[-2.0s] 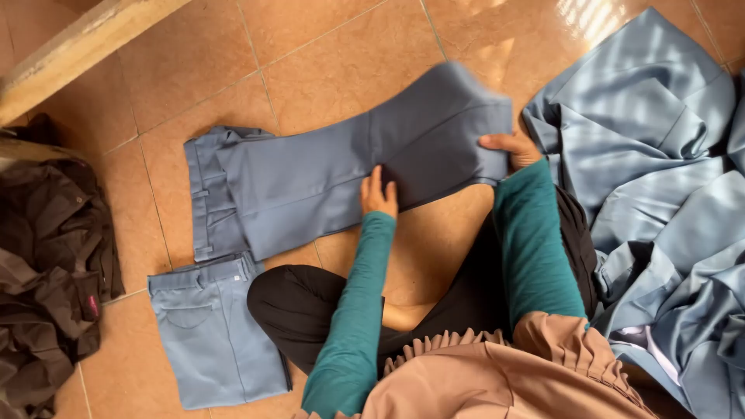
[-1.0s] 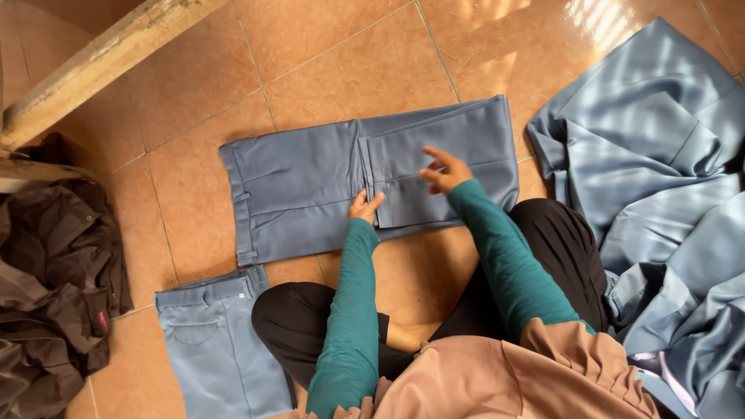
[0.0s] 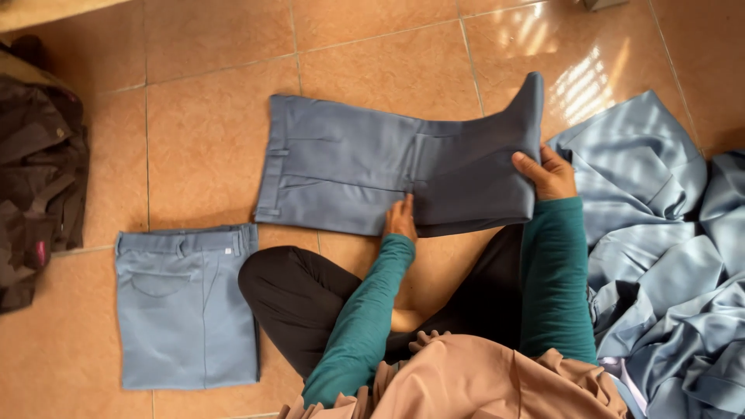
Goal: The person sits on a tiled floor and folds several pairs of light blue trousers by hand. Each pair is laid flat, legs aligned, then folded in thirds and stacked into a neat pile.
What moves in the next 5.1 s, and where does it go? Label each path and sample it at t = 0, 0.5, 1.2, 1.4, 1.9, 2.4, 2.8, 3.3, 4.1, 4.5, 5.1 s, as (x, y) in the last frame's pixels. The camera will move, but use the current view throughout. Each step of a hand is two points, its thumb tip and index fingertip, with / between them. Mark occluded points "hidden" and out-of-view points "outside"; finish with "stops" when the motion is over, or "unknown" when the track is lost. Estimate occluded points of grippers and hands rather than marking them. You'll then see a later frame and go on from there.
light blue trousers: (402, 169) (373, 184) (404, 179) (399, 181) (403, 185) (344, 203) (394, 173) (395, 176) (393, 189) (394, 191) (173, 256)
left hand: (410, 218)/(411, 194) (452, 257)/(447, 249) (358, 210)/(346, 207) (341, 210)/(333, 210) (359, 223)/(335, 224) (325, 203)/(306, 195) (429, 188)/(411, 172) (419, 249)/(411, 257) (393, 244)/(386, 269) (385, 240)/(375, 255) (130, 329)/(116, 331)
right hand: (512, 155)/(521, 139) (375, 179)/(379, 152) (451, 208)/(451, 178) (432, 218)/(438, 186) (416, 258)/(423, 204) (406, 249)/(397, 242) (423, 221)/(439, 205) (438, 223)/(451, 203) (464, 174)/(472, 176) (458, 156)/(472, 152) (222, 159)/(213, 135)

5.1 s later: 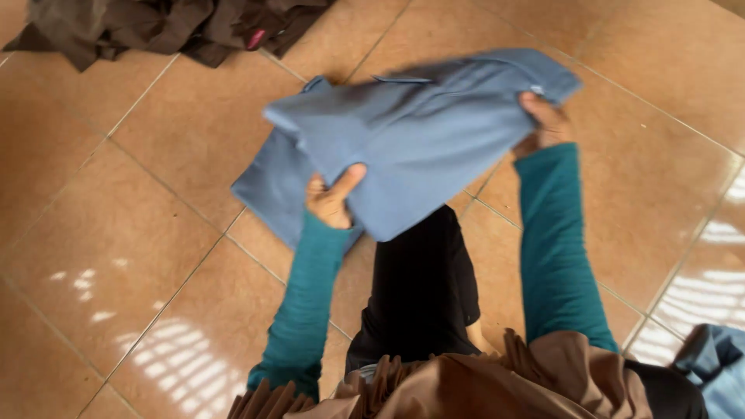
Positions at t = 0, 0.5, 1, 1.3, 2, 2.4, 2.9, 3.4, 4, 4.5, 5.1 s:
light blue trousers: (419, 134) (320, 174) (322, 173) (315, 172) stops
left hand: (365, 161)/(346, 152) (299, 232)/(279, 231) (308, 247)/(261, 235) (354, 188)/(336, 165) (386, 165)/(370, 150) (469, 169)/(459, 150) (554, 230)/(545, 196) (648, 314)/(658, 276) outside outside outside
right hand: (526, 96)/(530, 70) (391, 170)/(403, 158) (404, 175)/(421, 142) (383, 173)/(382, 139) (394, 171)/(398, 145) (475, 178)/(491, 161) (547, 227)/(572, 218) (651, 307)/(692, 311) outside outside outside

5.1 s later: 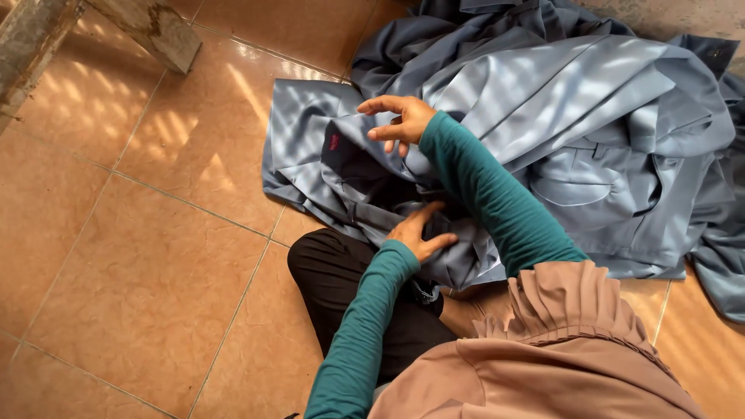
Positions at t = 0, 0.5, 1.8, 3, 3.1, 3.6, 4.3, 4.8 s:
light blue trousers: (436, 157) (412, 177) (363, 185) (397, 176) (403, 172) (389, 150) (398, 196) (358, 175)
left hand: (454, 236)/(443, 202) (272, 281)/(275, 274) (229, 262)/(220, 243) (279, 246)/(271, 198) (294, 234)/(291, 201) (193, 186)/(189, 173) (170, 227)/(170, 216) (155, 222)/(154, 207)
right hand: (371, 136)/(361, 113) (379, 127)/(373, 109) (303, 158)/(296, 164) (415, 211)/(407, 208) (417, 211)/(409, 208) (388, 203)/(389, 194) (367, 262)/(354, 253) (388, 170)/(387, 174)

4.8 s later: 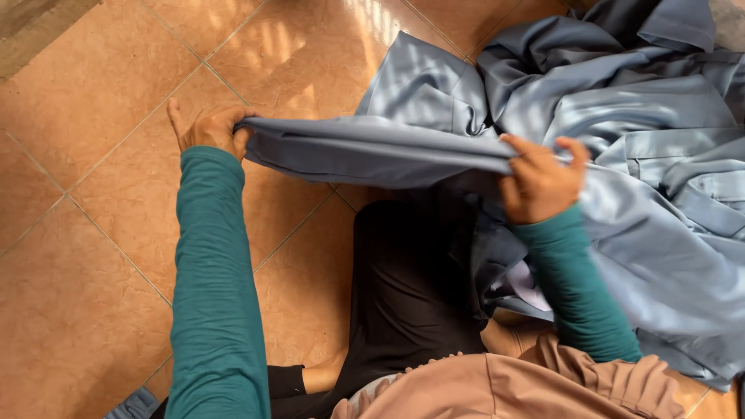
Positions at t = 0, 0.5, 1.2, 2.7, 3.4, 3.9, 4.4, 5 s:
light blue trousers: (477, 163) (425, 113) (267, 223) (198, 272) (210, 270) (197, 273) (179, 283) (172, 281)
left hand: (248, 129)/(253, 113) (177, 114)/(196, 112) (107, 412)/(94, 388) (268, 270)/(267, 255) (297, 275)/(289, 261) (302, 274)/(282, 248) (317, 255)/(314, 231) (224, 284)/(214, 287)
right hand: (512, 170)/(509, 174) (468, 57)/(477, 56) (287, 260)/(287, 262) (391, 114)/(397, 106) (390, 160)/(403, 148) (381, 140)/(387, 126) (246, 166)/(243, 128) (295, 219)/(290, 203)

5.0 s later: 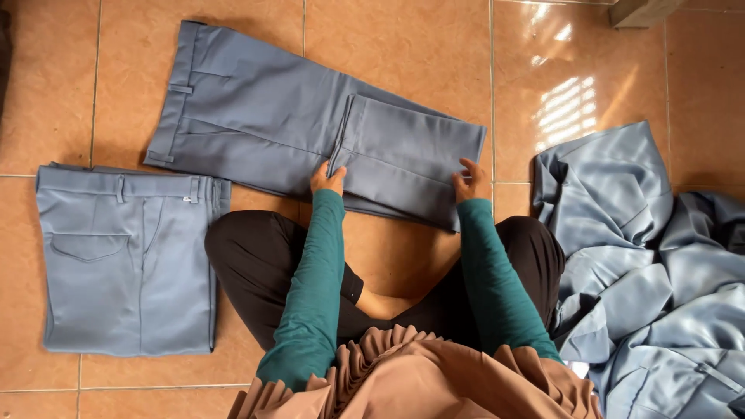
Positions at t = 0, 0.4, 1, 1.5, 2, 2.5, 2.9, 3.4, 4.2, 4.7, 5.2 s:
light blue trousers: (320, 128) (319, 127) (319, 127) (319, 127) (319, 127) (318, 127) (322, 131) (412, 163) (382, 154) (401, 152) (397, 153)
left hand: (345, 167)/(330, 161) (386, 166)/(388, 143) (370, 143)/(365, 120) (381, 124)/(378, 101) (386, 153)/(379, 130) (374, 181)/(358, 155) (376, 186)/(359, 162) (445, 246)/(429, 206) (427, 255)/(428, 249) (340, 175)/(329, 162) (397, 172)/(392, 148)
right hand: (452, 174)/(460, 160) (424, 177)/(437, 154) (438, 165)/(457, 149) (443, 142)/(460, 122) (424, 159)/(438, 138) (451, 186)/(482, 165) (465, 192)/(469, 184) (550, 187)/(557, 168) (416, 206)/(419, 181) (430, 199)/(437, 173) (410, 186)/(413, 160)

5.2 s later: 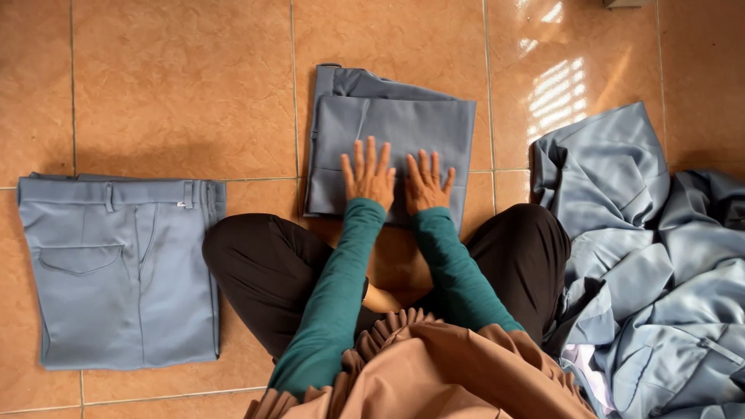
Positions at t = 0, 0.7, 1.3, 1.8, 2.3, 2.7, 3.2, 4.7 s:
light blue trousers: (390, 145) (390, 145) (390, 145) (395, 166) (393, 179) (356, 201) (387, 153) (318, 188)
left hand: (393, 170)/(387, 145) (381, 163)/(362, 139) (356, 166)/(346, 144) (347, 197)/(306, 182) (355, 198)/(333, 196) (344, 202)/(319, 200) (413, 174)/(404, 163) (254, 243)/(237, 227)
right hand: (407, 183)/(409, 156) (427, 165)/(444, 148) (425, 169)/(431, 148) (405, 212)/(420, 180) (414, 247)/(410, 201) (401, 236)/(388, 210) (393, 213)/(392, 205) (383, 111)/(391, 99)

